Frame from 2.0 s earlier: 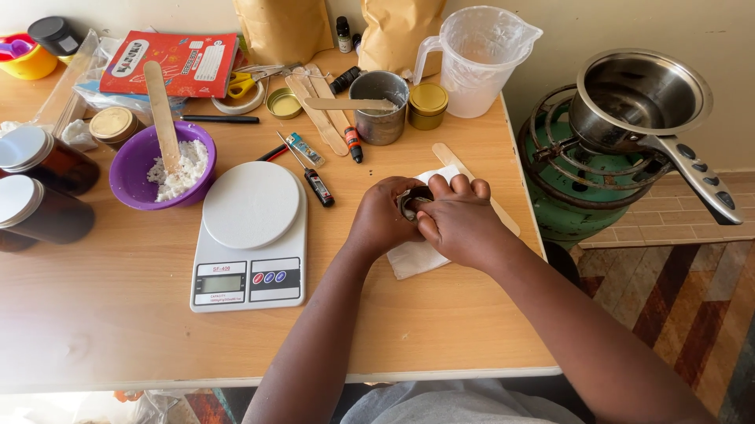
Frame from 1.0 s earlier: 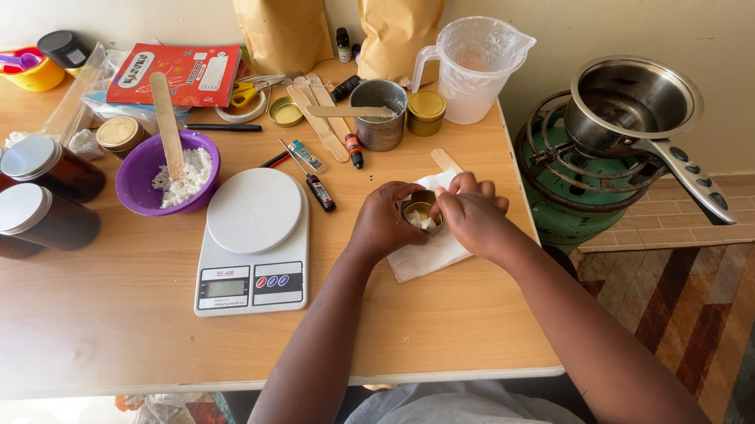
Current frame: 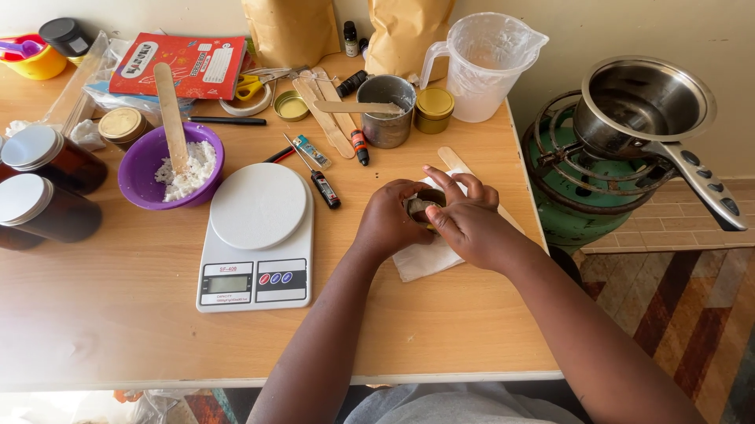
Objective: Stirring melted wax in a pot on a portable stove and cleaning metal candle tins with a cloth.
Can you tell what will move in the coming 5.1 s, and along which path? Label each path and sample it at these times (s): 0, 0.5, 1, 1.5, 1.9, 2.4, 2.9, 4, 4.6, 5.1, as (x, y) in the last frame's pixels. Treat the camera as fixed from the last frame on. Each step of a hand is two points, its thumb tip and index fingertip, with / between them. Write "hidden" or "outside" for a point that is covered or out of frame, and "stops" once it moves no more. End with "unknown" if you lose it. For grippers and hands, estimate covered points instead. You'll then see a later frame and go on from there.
open gold candle tin: (425, 206) (420, 201) (426, 210) (425, 211) (423, 204) (427, 207) (429, 214) (434, 209) (431, 205) (438, 218)
crumpled white wiping tissue: (416, 206) (428, 214) (438, 221) (434, 219) (431, 215) (427, 209) (435, 189) (502, 177) (485, 186) (464, 195)
left hand: (430, 236)/(431, 191) (432, 223)/(429, 189) (434, 236)/(433, 190) (435, 236)/(431, 190) (438, 227)/(433, 191) (433, 235)/(429, 192) (429, 240)/(427, 191) (420, 235)/(442, 189) (441, 234)/(428, 185) (461, 216)/(443, 179)
right hand: (428, 208)/(438, 236) (411, 202)/(434, 213) (445, 189)/(440, 209) (435, 191)/(448, 229) (422, 189)/(420, 193) (428, 209)/(441, 233) (443, 199)/(453, 197) (518, 179)/(525, 183) (500, 186)/(503, 172) (478, 203)/(488, 190)

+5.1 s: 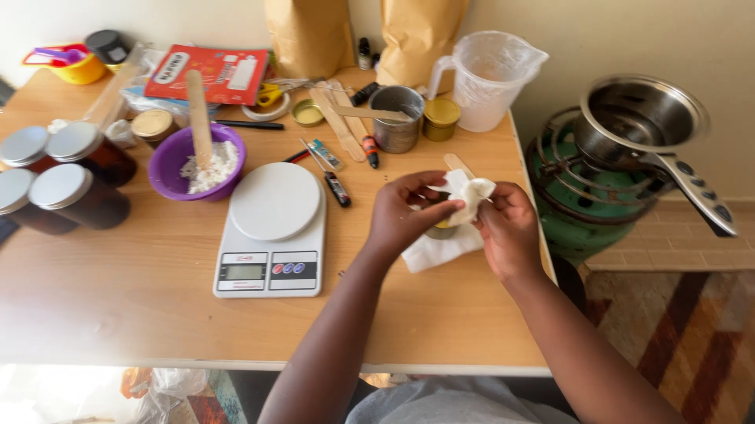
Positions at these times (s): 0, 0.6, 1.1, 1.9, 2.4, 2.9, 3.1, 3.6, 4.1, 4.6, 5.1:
open gold candle tin: (440, 224) (440, 224) (440, 224) (545, 187) (653, 108) (623, 105) stops
crumpled white wiping tissue: (464, 196) (136, 194) (140, 176) (147, 152) stops
flat white paper towel: (442, 236) (442, 236) (442, 236) (442, 236) (442, 236) (442, 236) (442, 236) (442, 236) (447, 218) (436, 217) (439, 217)
left hand: (460, 212)/(444, 178) (127, 206)/(114, 205) (139, 137)/(125, 112) (444, 180)/(440, 178) (455, 198)/(457, 194) (444, 189)/(448, 185) (441, 185)/(445, 182) (439, 182)/(443, 179) (421, 173)/(419, 158) (474, 228)/(448, 189) (472, 230)/(451, 192)
right hand: (477, 202)/(486, 191) (447, 246)/(437, 235) (464, 214)/(460, 201) (534, 205)/(583, 159) (638, 113)/(678, 86) outside (748, 226)/(706, 216) (492, 253)/(478, 259) (485, 231)/(495, 206) (500, 231)/(511, 208) (507, 219)/(512, 214)

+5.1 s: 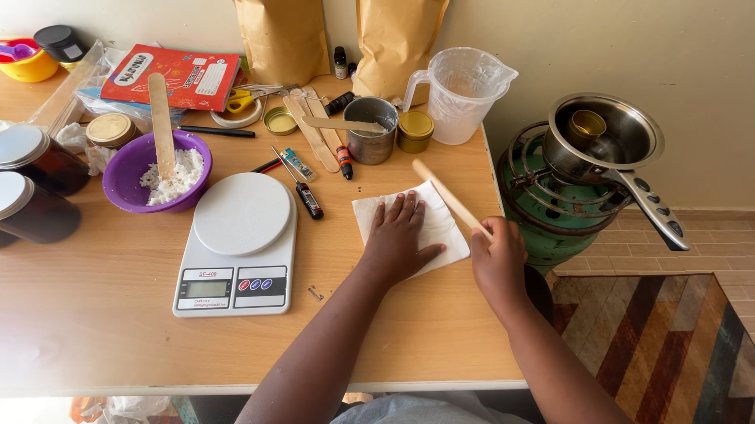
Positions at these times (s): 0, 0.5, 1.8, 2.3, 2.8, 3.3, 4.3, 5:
open gold candle tin: (587, 126) (587, 126) (597, 136) (609, 143) (612, 147) (604, 149) (587, 138) (586, 141)
wooden stirring stick: (454, 203) (653, 112) (646, 104) (658, 116) (662, 119) (656, 126) (631, 116) (626, 125)
right hand: (477, 233)/(482, 228) (685, 117)/(691, 101) (677, 72)/(682, 72) (690, 84)/(693, 85) (698, 85)/(702, 87) (683, 98)/(686, 99) (651, 88)/(657, 90) (649, 95)/(654, 98)

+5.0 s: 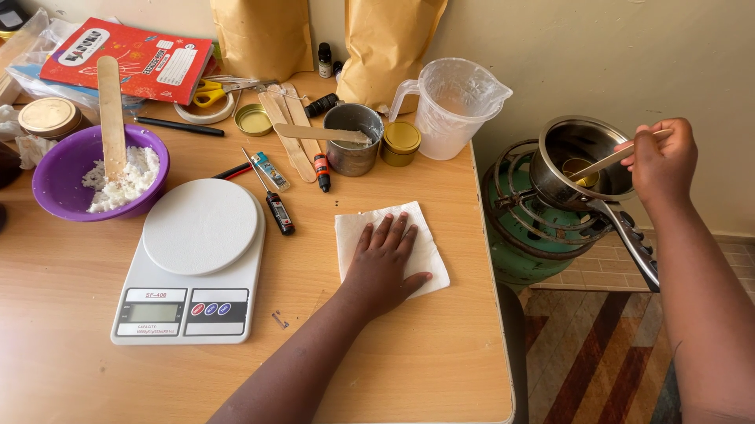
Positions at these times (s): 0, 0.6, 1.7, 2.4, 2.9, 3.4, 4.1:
right hand: (646, 129)/(650, 132) (647, 137)/(646, 144) (648, 132)/(644, 144) (644, 128)/(637, 144) (639, 127)/(624, 156) (640, 128)/(619, 154) (640, 128)/(616, 148)

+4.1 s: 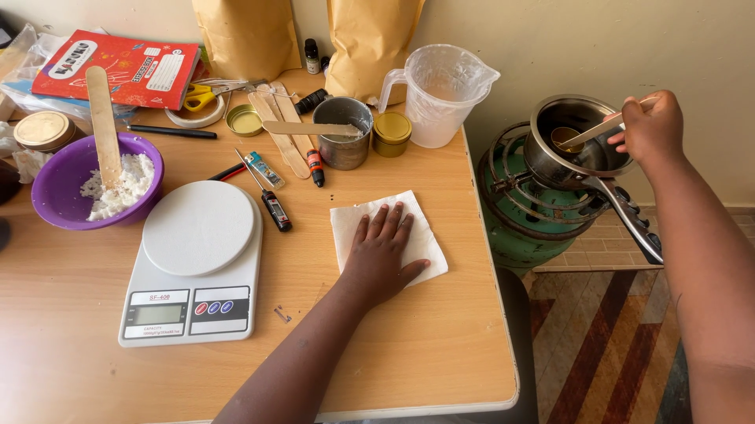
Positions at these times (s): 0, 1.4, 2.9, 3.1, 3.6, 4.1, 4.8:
right hand: (630, 102)/(607, 124) (629, 99)/(605, 124) (628, 101)/(606, 128) (630, 100)/(631, 136) (631, 98)/(648, 123) (630, 95)/(639, 124) (628, 100)/(629, 129)

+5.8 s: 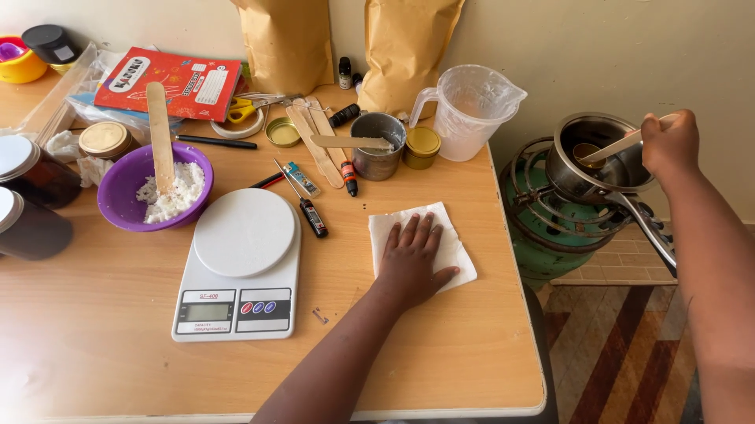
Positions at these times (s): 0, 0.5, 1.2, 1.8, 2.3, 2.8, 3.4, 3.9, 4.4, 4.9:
open gold candle tin: (587, 157) (589, 155) (589, 155) (587, 155) (587, 155) (587, 156) (590, 143) (576, 143) (582, 144) (590, 115)
wooden stirring stick: (628, 141) (627, 136) (628, 139) (624, 138) (623, 138) (623, 138) (625, 135) (612, 142) (618, 153) (637, 142)
right hand: (652, 117)/(643, 141) (645, 114)/(652, 145) (650, 116)/(654, 148) (649, 116)/(656, 142) (647, 113)/(649, 137) (650, 114)/(656, 141) (655, 128)/(659, 121) (646, 142)/(644, 136) (651, 172)/(654, 157) (668, 177)/(669, 163)

